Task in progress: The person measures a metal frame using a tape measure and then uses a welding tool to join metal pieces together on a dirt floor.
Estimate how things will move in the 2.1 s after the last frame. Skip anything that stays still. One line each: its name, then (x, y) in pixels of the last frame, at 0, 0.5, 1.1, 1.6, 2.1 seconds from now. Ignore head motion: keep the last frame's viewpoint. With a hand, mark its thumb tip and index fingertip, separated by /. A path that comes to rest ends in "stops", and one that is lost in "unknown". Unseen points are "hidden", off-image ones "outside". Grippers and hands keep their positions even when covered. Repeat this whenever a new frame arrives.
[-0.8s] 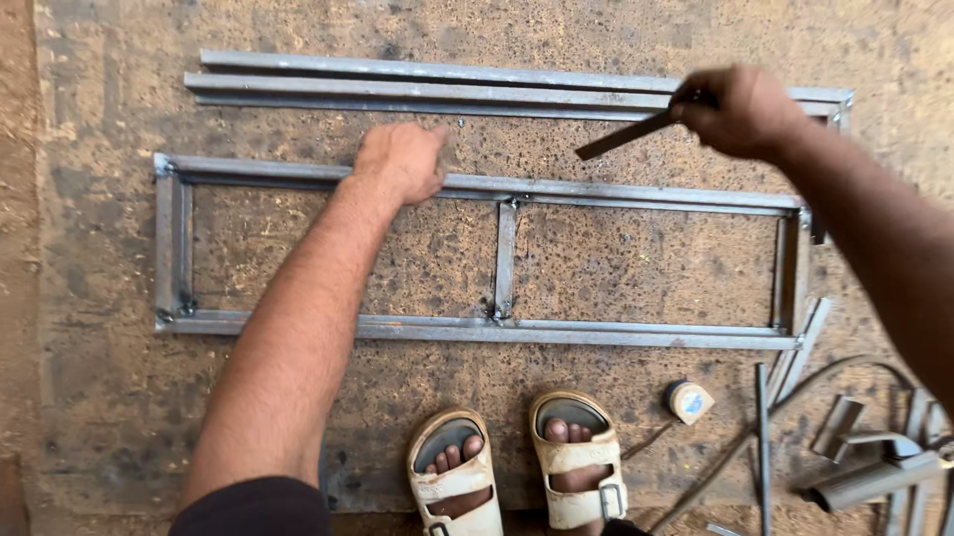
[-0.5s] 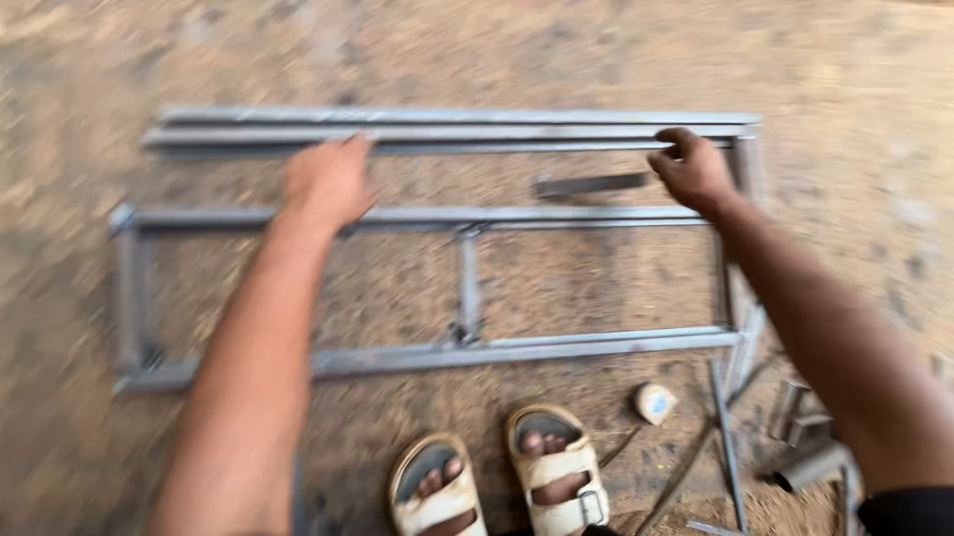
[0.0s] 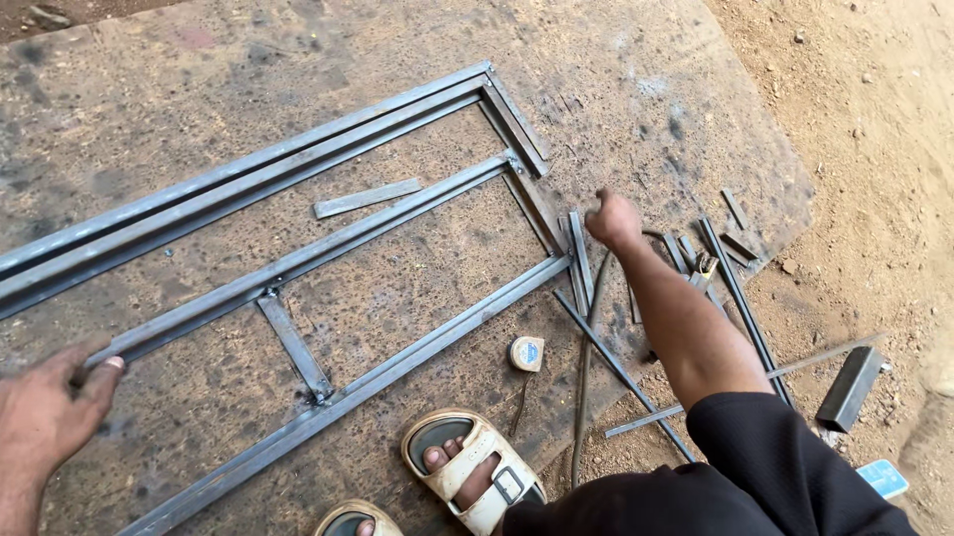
narrow flat metal bar: (581, 261) (588, 263) (584, 198) (301, 341) (282, 340)
left hand: (120, 361)/(96, 337) (92, 366)/(32, 368) (125, 401)/(53, 378) (209, 392)/(179, 382) (194, 390)/(181, 387)
right hand: (590, 206)/(596, 187) (581, 265)/(590, 265) (585, 185)/(590, 196) (322, 317)/(332, 325) (299, 326)/(313, 330)

